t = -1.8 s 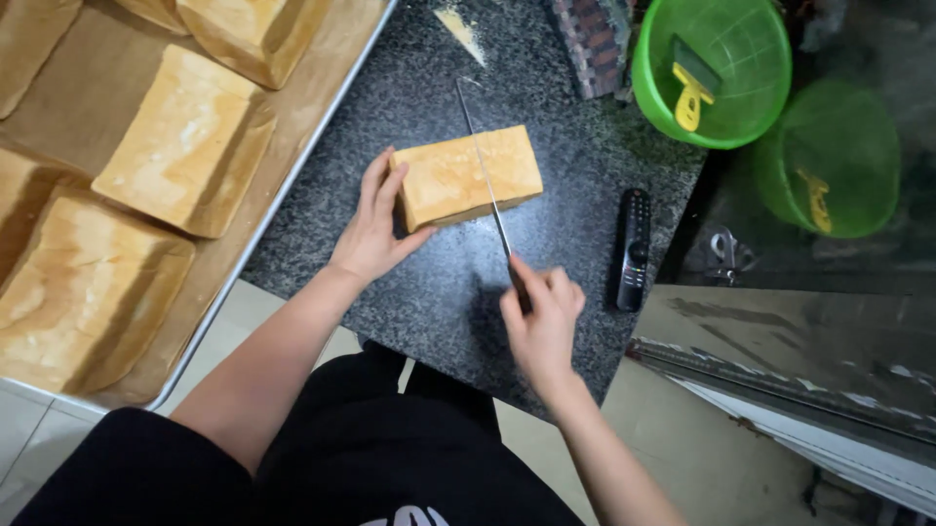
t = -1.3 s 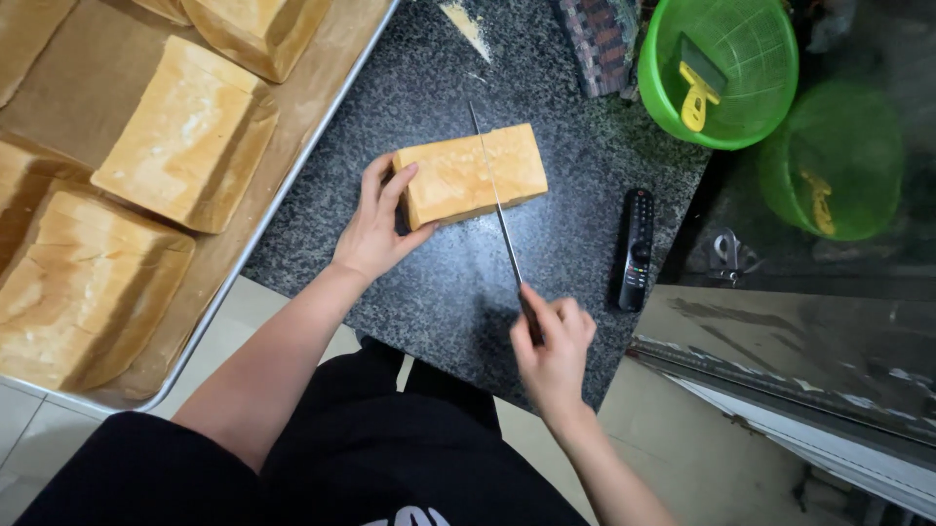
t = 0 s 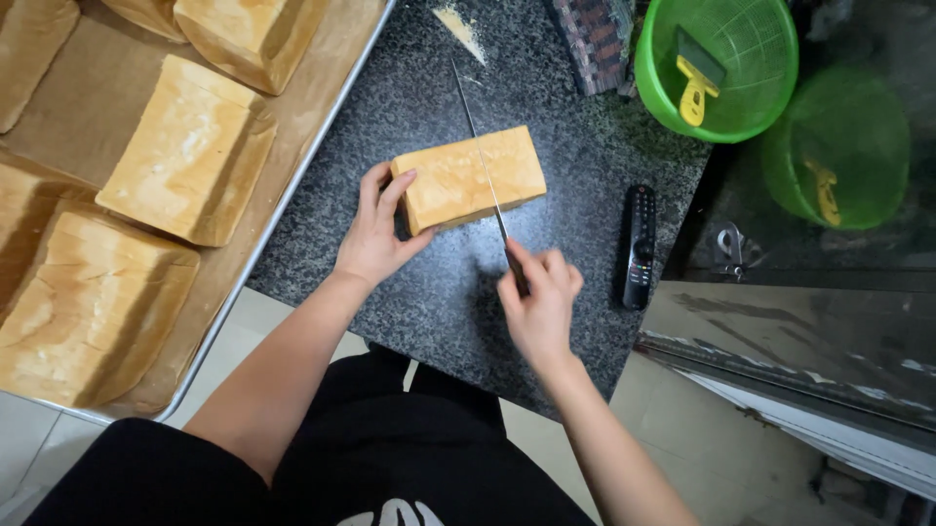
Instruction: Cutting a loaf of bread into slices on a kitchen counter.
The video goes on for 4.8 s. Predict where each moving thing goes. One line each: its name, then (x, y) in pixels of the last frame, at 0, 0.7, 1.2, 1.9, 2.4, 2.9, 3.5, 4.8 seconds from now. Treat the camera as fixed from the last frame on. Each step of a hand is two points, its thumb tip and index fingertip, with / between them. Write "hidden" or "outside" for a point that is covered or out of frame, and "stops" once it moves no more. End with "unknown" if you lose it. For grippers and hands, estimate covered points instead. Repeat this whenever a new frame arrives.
long bread knife with dark handle: (490, 184) (492, 194) (489, 185) (489, 186) (501, 232) (498, 217) (494, 202) (479, 159)
right hand: (507, 276)/(509, 245) (509, 283)/(512, 251) (505, 268)/(507, 237) (507, 274)/(509, 244) (520, 318)/(523, 290) (518, 306)/(521, 279) (513, 287)/(515, 258) (500, 249)/(502, 216)

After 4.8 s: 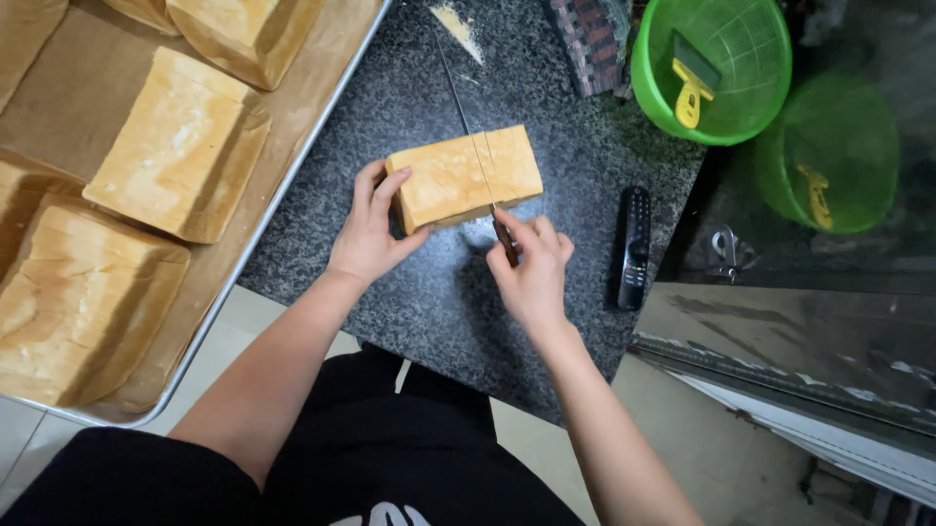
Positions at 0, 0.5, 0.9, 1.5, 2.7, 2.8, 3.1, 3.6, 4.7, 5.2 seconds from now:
long bread knife with dark handle: (477, 158) (489, 196) (492, 209) (488, 192) (482, 173) (485, 185) (493, 216) (488, 202) (485, 192) (492, 218)
right hand: (497, 249)/(499, 216) (509, 284)/(511, 253) (513, 300)/(515, 267) (504, 279)/(507, 250) (501, 261)/(502, 229) (504, 275)/(506, 243) (514, 306)/(515, 276) (506, 291)/(509, 262) (499, 274)/(501, 247) (511, 307)/(514, 280)

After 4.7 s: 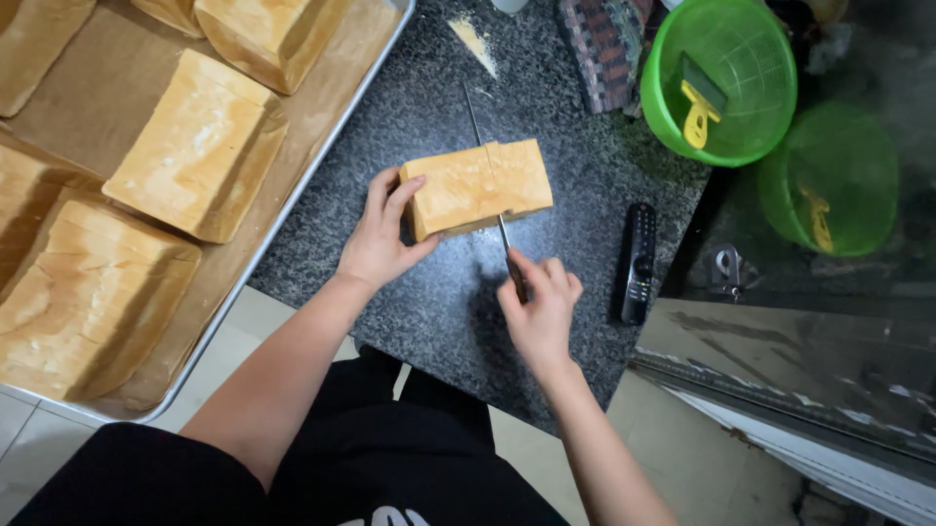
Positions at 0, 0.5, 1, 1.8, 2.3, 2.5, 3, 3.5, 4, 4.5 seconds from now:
long bread knife with dark handle: (497, 202) (503, 227) (501, 217) (504, 225) (495, 197) (502, 228) (494, 193) (497, 203) (502, 230) (495, 205)
right hand: (508, 284)/(511, 256) (519, 316)/(523, 290) (518, 304)/(520, 275) (518, 311)/(523, 283) (508, 278)/(512, 251) (514, 312)/(520, 284) (506, 276)/(511, 247) (511, 286)/(515, 259) (518, 320)/(523, 292) (507, 293)/(512, 265)

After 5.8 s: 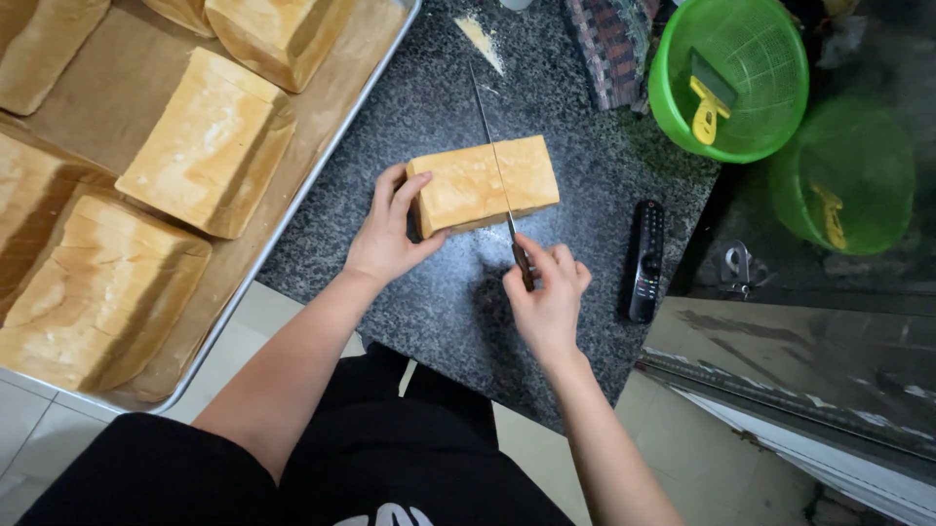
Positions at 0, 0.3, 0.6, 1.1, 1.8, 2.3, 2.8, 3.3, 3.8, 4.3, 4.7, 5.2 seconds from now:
long bread knife with dark handle: (500, 180) (512, 240) (502, 192) (512, 239) (507, 224) (509, 236) (500, 199) (499, 200) (507, 236) (501, 210) (501, 209) (508, 244)
right hand: (514, 270)/(518, 241) (524, 323)/(530, 296) (513, 274)/(516, 248) (522, 322)/(528, 296) (519, 309)/(526, 281) (522, 322)/(528, 295) (511, 283)/(516, 257) (511, 286)/(517, 259) (519, 320)/(524, 292) (512, 293)/(519, 267) (513, 294)/(519, 267) (518, 329)/(525, 302)

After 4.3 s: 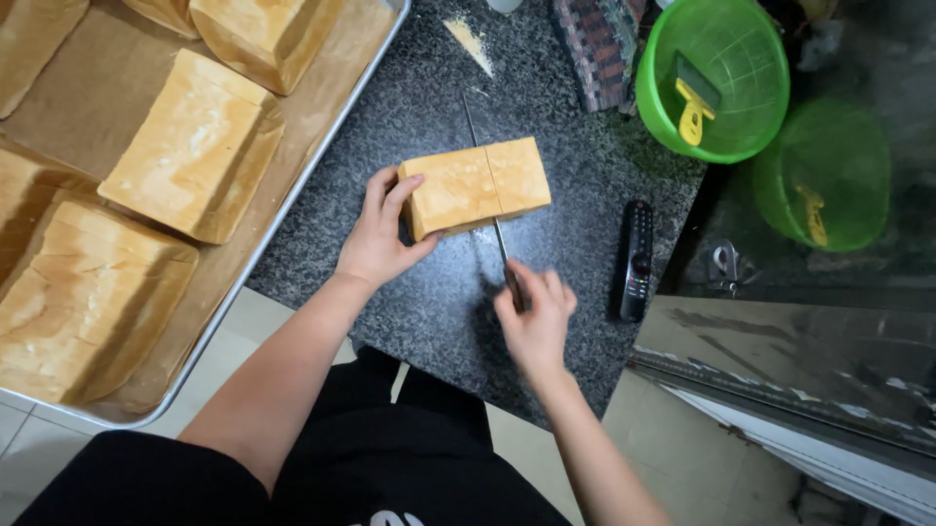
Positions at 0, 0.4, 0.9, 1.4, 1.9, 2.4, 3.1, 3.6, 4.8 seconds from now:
long bread knife with dark handle: (494, 209) (494, 208) (501, 243) (493, 210) (492, 194) (504, 251) (502, 254) (491, 211) (487, 186)
right hand: (505, 292)/(513, 266) (506, 293)/(512, 266) (512, 328)/(519, 301) (505, 294)/(510, 267) (503, 277)/(508, 249) (516, 332)/(521, 307) (514, 338)/(520, 315) (503, 295)/(507, 272) (497, 272)/(503, 245)

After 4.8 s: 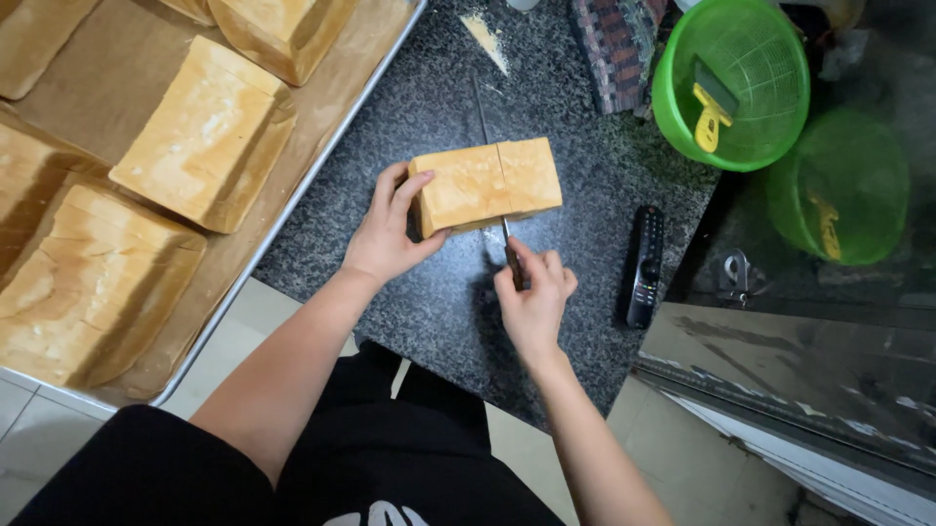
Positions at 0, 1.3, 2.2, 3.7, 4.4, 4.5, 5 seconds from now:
long bread knife with dark handle: (499, 186) (497, 200) (499, 171) (494, 188) (495, 185) (496, 206) (493, 215)
right hand: (505, 272)/(512, 245) (507, 282)/(513, 258) (503, 264)/(511, 239) (502, 277)/(508, 253) (501, 276)/(508, 249) (503, 294)/(510, 269) (501, 295)/(508, 271)

